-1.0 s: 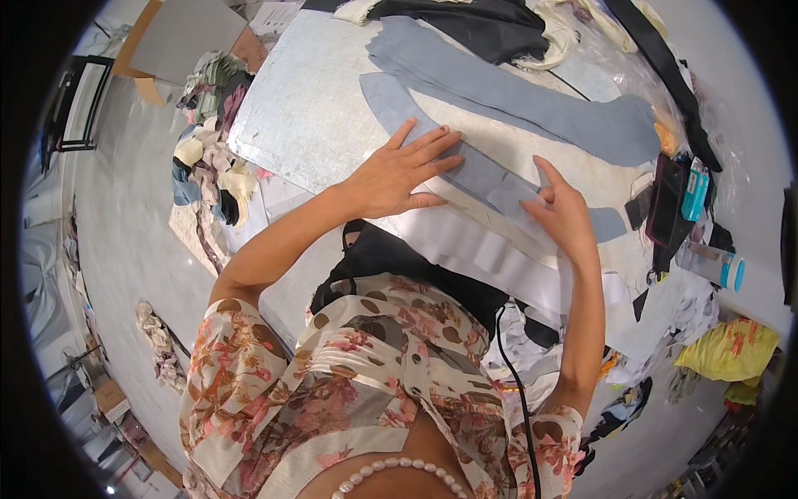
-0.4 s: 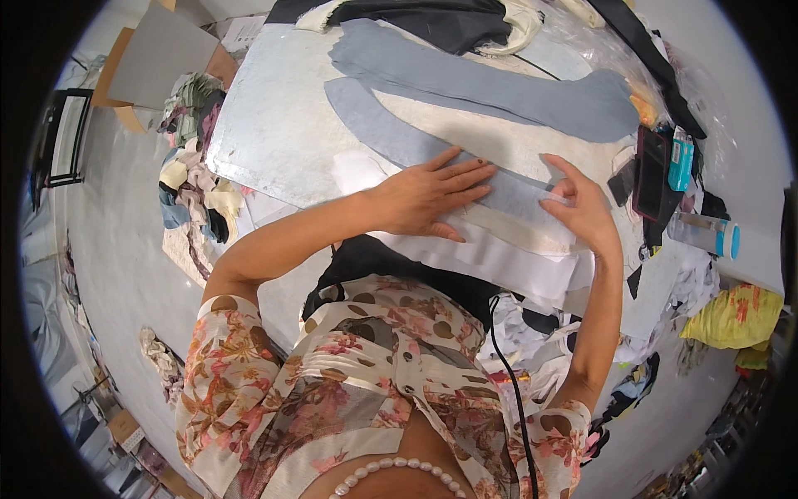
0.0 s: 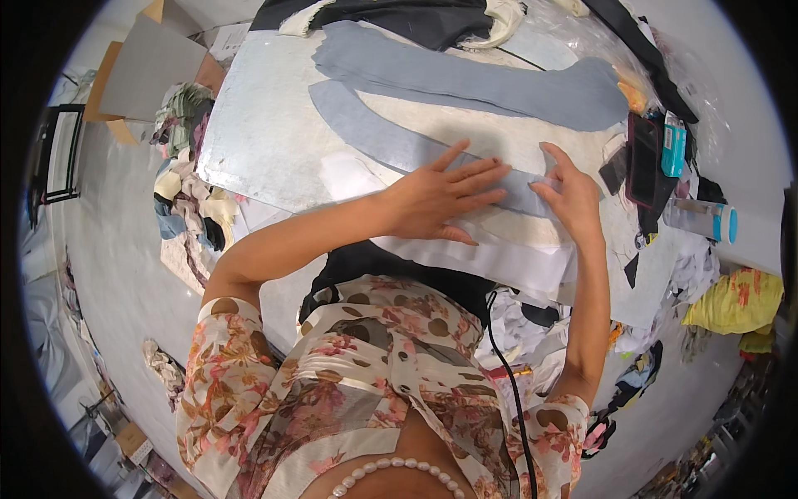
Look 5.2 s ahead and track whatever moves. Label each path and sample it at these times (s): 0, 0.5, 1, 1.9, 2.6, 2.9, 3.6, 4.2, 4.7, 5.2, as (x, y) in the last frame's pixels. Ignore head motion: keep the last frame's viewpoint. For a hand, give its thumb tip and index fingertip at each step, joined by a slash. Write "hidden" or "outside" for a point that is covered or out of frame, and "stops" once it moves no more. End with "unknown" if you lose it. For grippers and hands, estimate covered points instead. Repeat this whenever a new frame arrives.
translucent white interfacing strip: (436, 162) (443, 162) (415, 163) (415, 163) (415, 163) (415, 163) hidden hidden hidden hidden
curved blue-grey fabric strip: hidden hidden hidden (511, 96) (515, 100) (488, 90) (445, 187) (444, 165) (439, 160) (447, 172)
right hand: (535, 188)/(543, 145) (578, 200)/(596, 169) (603, 160)/(603, 157) (390, 47)/(393, 45) (399, 38)/(400, 38) (407, 36)/(398, 6) (523, 231)/(534, 224) (504, 190)/(515, 183) (507, 177)/(515, 171) (506, 189)/(516, 168)

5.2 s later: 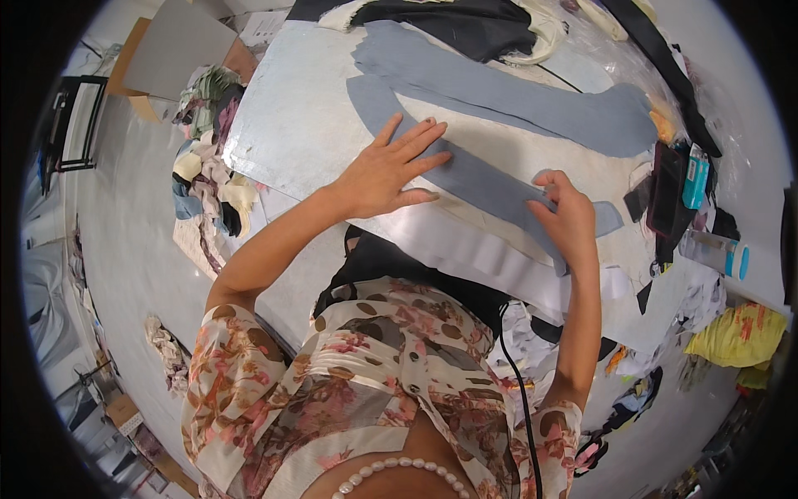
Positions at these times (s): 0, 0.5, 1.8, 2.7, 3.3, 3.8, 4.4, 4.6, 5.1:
curved blue-grey fabric strip: (471, 181) (469, 185) (460, 171) (475, 161) stops
translucent white interfacing strip: hidden hidden hidden (481, 243) (481, 243) (454, 219) (492, 190) (449, 204) (564, 203)
left hand: (432, 202)/(450, 153) (458, 234)/(486, 188) (511, 264)/(546, 221) (417, 239)/(449, 205) (397, 231)/(408, 194) (357, 208)/(357, 188) (407, 230)/(406, 208) (416, 198)/(440, 194) (530, 146)/(544, 147)
right hand: (530, 204)/(542, 184) (553, 208)/(567, 184) (616, 206)/(615, 199) (573, 317)/(580, 315) (606, 314)/(611, 303) (425, 210)/(429, 204) (485, 203)/(485, 197) (437, 235)/(444, 217) (616, 273)/(621, 240)

